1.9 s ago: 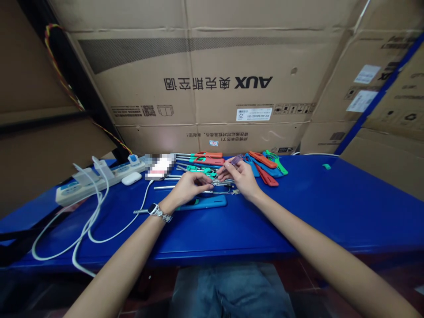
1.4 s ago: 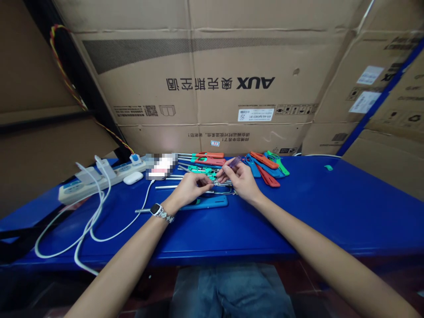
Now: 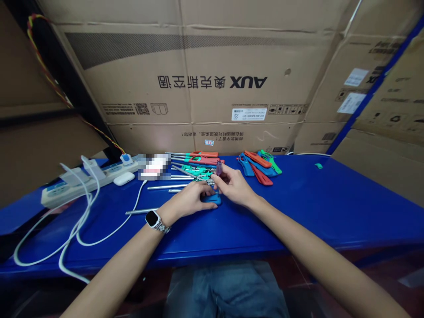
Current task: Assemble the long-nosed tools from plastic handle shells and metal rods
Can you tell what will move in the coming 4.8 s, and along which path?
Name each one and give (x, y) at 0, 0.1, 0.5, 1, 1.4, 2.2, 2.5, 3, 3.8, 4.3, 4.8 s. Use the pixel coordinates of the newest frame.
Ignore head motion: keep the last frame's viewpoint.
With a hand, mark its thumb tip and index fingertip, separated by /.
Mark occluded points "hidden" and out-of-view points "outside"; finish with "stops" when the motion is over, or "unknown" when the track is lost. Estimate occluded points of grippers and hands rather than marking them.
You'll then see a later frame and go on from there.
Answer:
screwdriver with clear purple handle: (219, 171) (219, 171) (218, 175) (222, 181) hidden hidden hidden hidden hidden (219, 174) (221, 174)
left hand: (218, 206)/(217, 198) (218, 206)/(217, 198) (232, 162)/(225, 164) (223, 161)/(233, 156) (229, 165)/(227, 166) (227, 166)/(231, 172) (229, 165)/(223, 166) (228, 166)/(228, 164) (229, 168)/(227, 167) (216, 176)/(216, 178) (217, 205)/(213, 196)
right hand: (211, 176)/(213, 180) (211, 177)/(213, 180) (210, 178)/(215, 180) (218, 174)/(214, 177) (216, 175)/(221, 173) (215, 177)/(215, 171) (209, 179)/(216, 175) (214, 177)/(220, 176) (211, 178)/(218, 175) (213, 178)/(220, 178) (210, 174)/(226, 176)

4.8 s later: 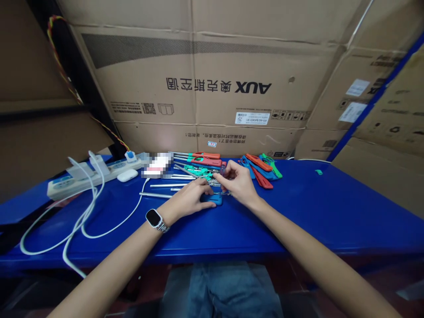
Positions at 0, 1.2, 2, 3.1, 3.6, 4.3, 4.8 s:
screwdriver with clear purple handle: (223, 175) (232, 195) (229, 199) stops
blue long-nosed lighter: (204, 201) (206, 198) (219, 161) (209, 157) stops
blue long-nosed lighter: hidden hidden hidden (212, 167) (213, 177) (211, 174) (207, 172)
left hand: (217, 205)/(214, 197) (214, 203)/(213, 195) (217, 164)/(223, 153) (202, 164)/(204, 164) (202, 181)/(202, 181) (201, 177)/(206, 173) (204, 183)/(205, 174)
right hand: (213, 174)/(228, 177) (225, 193)/(230, 196) (228, 168)/(223, 158) (224, 169)/(224, 167) (228, 184)/(232, 184) (224, 172)/(226, 171) (195, 164)/(196, 159)

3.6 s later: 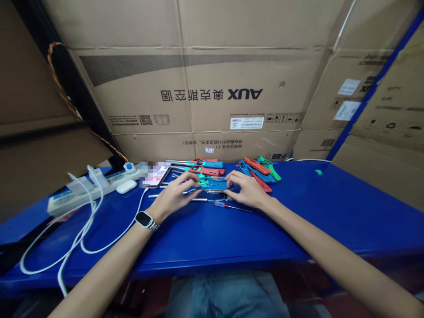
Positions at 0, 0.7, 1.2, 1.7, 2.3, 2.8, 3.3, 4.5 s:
blue plastic handle shell: hidden hidden hidden hidden hidden (244, 169) (240, 170) (209, 201)
left hand: (200, 190)/(200, 189) (199, 184)/(205, 181) (203, 191)/(204, 181) (203, 191)/(204, 181) (202, 190)/(204, 179) (218, 181)/(220, 179) (236, 178)/(235, 178) (207, 208)/(207, 198)
right hand: (227, 190)/(230, 190) (222, 178)/(224, 177) (194, 172)/(195, 167) (202, 172)/(202, 168) (203, 170)/(205, 168) (239, 173)/(238, 170) (243, 178)/(247, 172) (217, 208)/(213, 195)

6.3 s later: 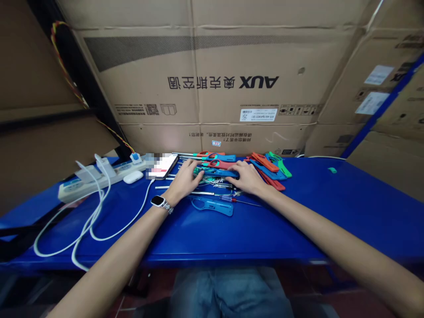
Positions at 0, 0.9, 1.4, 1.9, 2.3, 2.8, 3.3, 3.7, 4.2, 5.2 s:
metal rod with wire and clear tank: (202, 193) (208, 190) (205, 183) (203, 183) (198, 189) (198, 193) (201, 197) (199, 199) (197, 197) (205, 201)
left hand: (204, 171)/(204, 165) (208, 190)/(208, 191) (201, 182)/(211, 176) (199, 186)/(197, 190) (195, 192)/(193, 196) (194, 193)/(190, 199) (208, 210)/(209, 200) (207, 206)/(207, 208) (207, 200)/(201, 195) (208, 206)/(213, 212)
right hand: (226, 178)/(228, 172) (226, 200)/(228, 197) (227, 191)/(227, 185) (221, 190)/(218, 185) (214, 199)/(221, 204) (213, 204)/(217, 206) (212, 203)/(222, 208) (213, 208)/(216, 207) (214, 206)/(225, 209) (216, 206)/(218, 206)

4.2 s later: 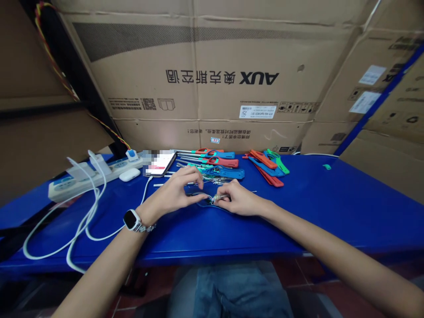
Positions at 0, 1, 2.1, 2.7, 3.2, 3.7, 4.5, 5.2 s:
metal rod with wire and clear tank: (197, 193) (205, 198) (206, 199) (204, 196) (204, 198) (206, 199) (201, 196) (201, 198)
left hand: (208, 197)/(202, 192) (209, 203)/(213, 209) (210, 207)/(211, 211) (216, 195)/(213, 198) (213, 206)/(214, 199) (213, 207)/(217, 202) (204, 199)/(208, 195) (203, 196)/(203, 199)
right hand: (214, 203)/(225, 205) (217, 203)/(218, 203) (224, 199)/(216, 195) (223, 195)/(218, 193) (224, 199)/(219, 196) (223, 199)/(219, 198) (225, 198)/(221, 200) (211, 196)/(210, 199)

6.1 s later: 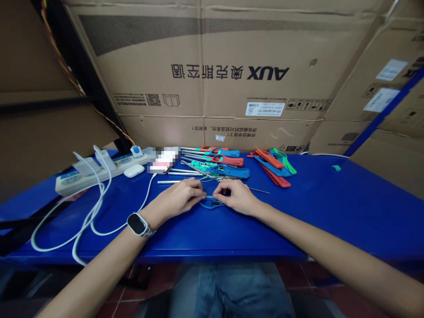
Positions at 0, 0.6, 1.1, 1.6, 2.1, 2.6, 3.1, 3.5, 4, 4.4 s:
metal rod with wire and clear tank: (205, 197) (201, 199) (195, 199) (195, 199) (194, 200) (195, 199) (198, 199) (201, 199) stops
left hand: (205, 196)/(206, 200) (200, 198)/(204, 200) (195, 200)/(196, 202) (193, 200)/(194, 202) (194, 200)/(195, 202) (194, 199)/(194, 203) (200, 199)/(203, 202) (201, 206)/(200, 206) (207, 202)/(207, 205) (208, 202)/(208, 202)

